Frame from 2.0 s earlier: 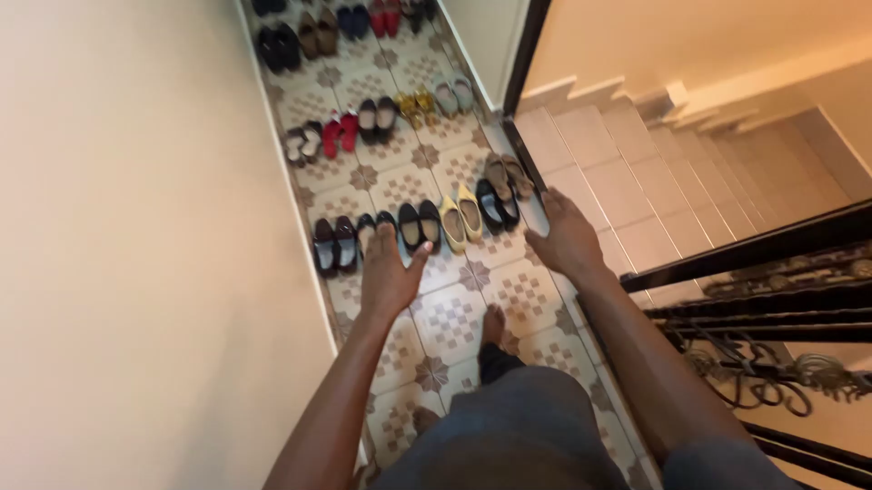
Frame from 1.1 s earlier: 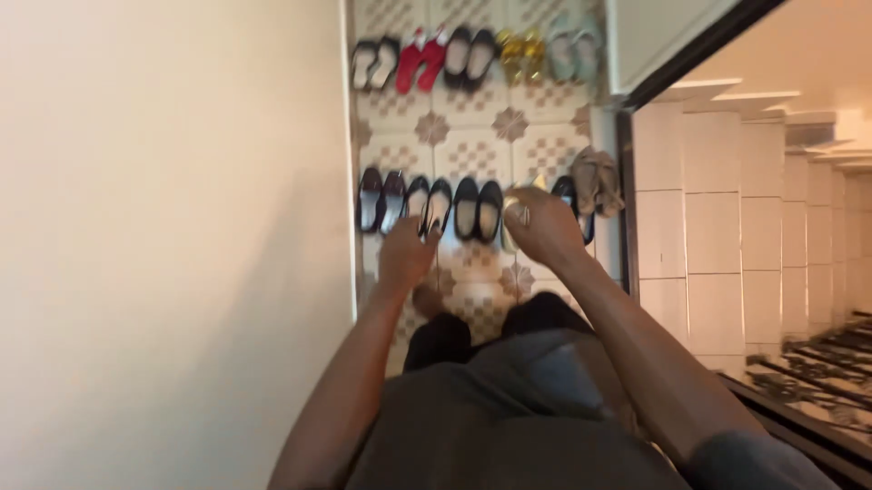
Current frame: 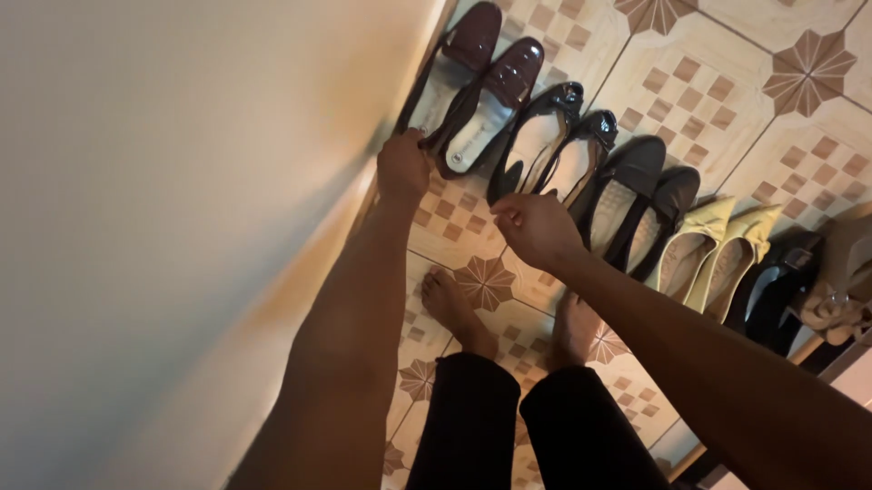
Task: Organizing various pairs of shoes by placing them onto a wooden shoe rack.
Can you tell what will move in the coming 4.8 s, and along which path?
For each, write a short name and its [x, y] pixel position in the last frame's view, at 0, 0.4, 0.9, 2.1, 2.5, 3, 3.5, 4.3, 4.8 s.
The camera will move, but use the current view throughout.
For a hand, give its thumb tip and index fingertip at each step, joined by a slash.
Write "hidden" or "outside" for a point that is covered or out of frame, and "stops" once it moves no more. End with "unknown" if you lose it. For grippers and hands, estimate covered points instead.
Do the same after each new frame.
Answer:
glossy burgundy loafer: [452, 71] [449, 41] hidden outside outside outside outside outside outside
left hand: [425, 151]/[421, 136] [424, 176]/[422, 168] unknown
right hand: [498, 218]/[496, 210] [548, 86]/[599, 11] unknown

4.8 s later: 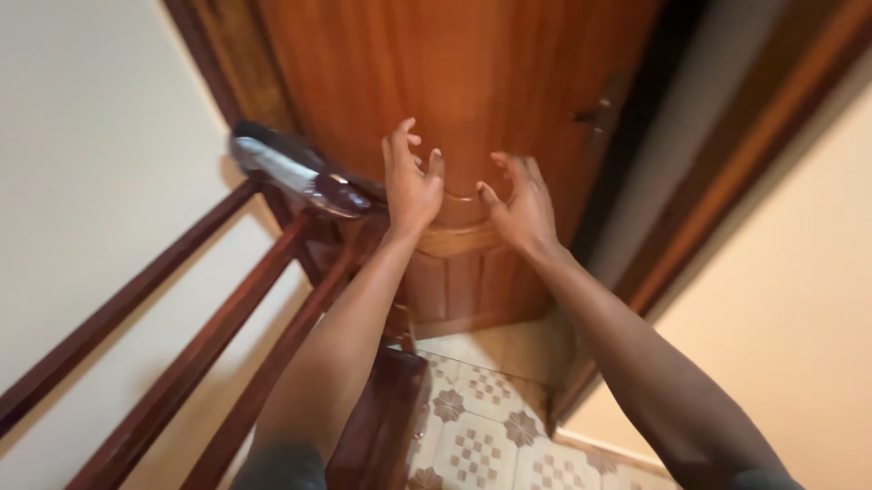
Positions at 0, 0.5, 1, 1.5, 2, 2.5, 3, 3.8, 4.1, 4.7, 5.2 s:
left hand: [436, 152]/[410, 117] [693, 277]/[694, 251] outside outside outside outside outside outside outside outside outside
right hand: [482, 186]/[496, 155] [782, 316]/[789, 293] outside outside outside outside outside outside outside outside outside

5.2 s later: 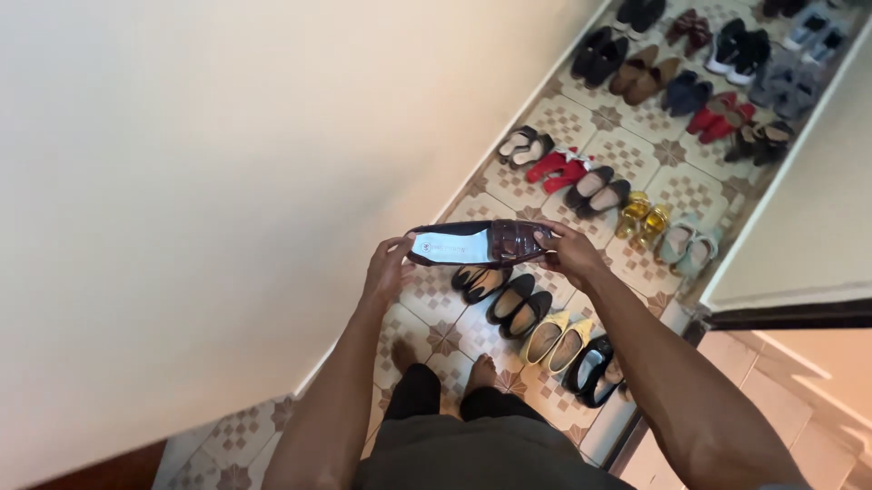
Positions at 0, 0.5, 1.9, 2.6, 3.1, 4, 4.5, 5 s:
glossy burgundy loafer: [480, 244] [385, 333] hidden hidden hidden hidden hidden hidden
left hand: [409, 236]/[407, 241] [310, 346]/[321, 342] unknown
right hand: [538, 236]/[532, 224] [444, 287]/[433, 285] outside outside outside outside outside outside

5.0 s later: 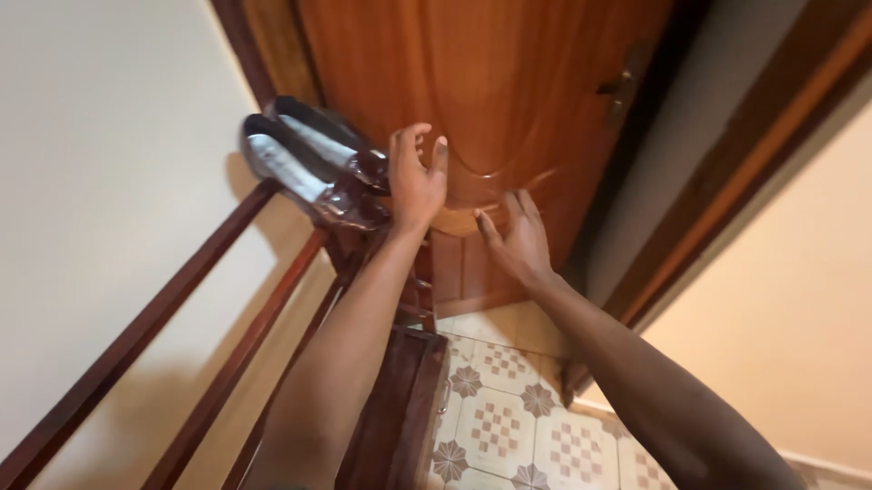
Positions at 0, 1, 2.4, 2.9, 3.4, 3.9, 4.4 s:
left hand: [444, 140]/[427, 125] [790, 312]/[781, 301] outside outside outside outside outside
right hand: [478, 214]/[491, 194] outside outside outside outside outside outside

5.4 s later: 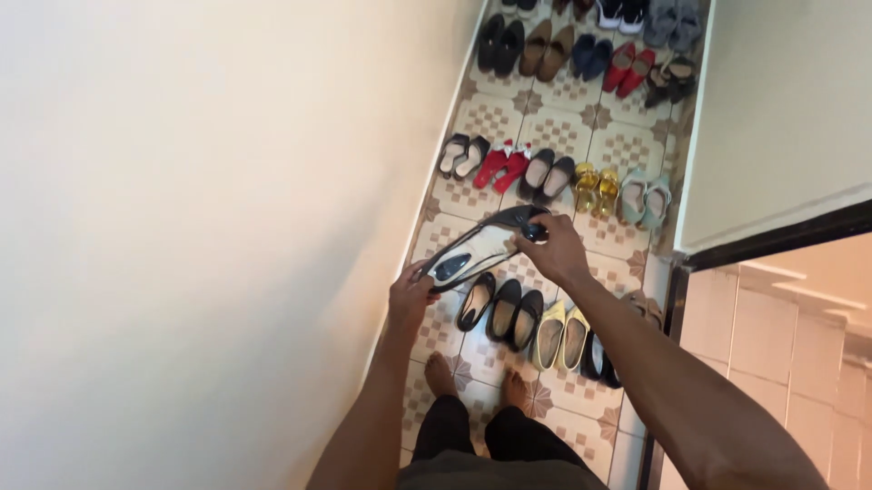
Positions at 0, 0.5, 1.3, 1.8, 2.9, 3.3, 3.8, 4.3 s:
black ballet flat with cream insole: [484, 248] [515, 245] [358, 451] outside outside outside hidden hidden
left hand: [429, 277]/[431, 261] [462, 291]/[457, 272] outside outside unknown
right hand: [513, 240]/[532, 224] [567, 236]/[585, 225] [406, 422]/[391, 401] outside outside outside unknown

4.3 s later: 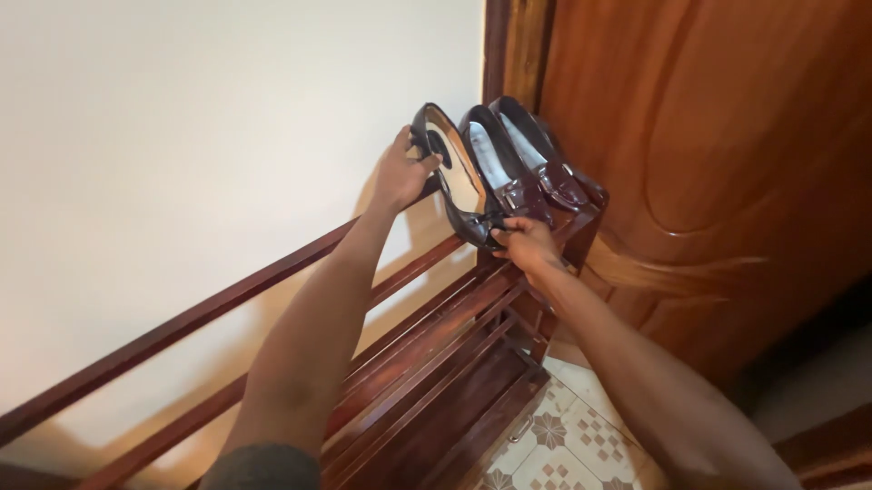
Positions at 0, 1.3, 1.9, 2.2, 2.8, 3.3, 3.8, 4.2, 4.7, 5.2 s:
black ballet flat with cream insole: [458, 174] [468, 187] [452, 191] [452, 191] [452, 191] hidden hidden hidden hidden hidden
left hand: [439, 157]/[404, 124] [434, 156]/[411, 143] [528, 147]/[505, 111] [627, 182]/[614, 146] outside outside unknown
right hand: [493, 230]/[494, 227] [499, 223]/[504, 223] [566, 217]/[574, 209] [671, 255]/[676, 245] outside unknown

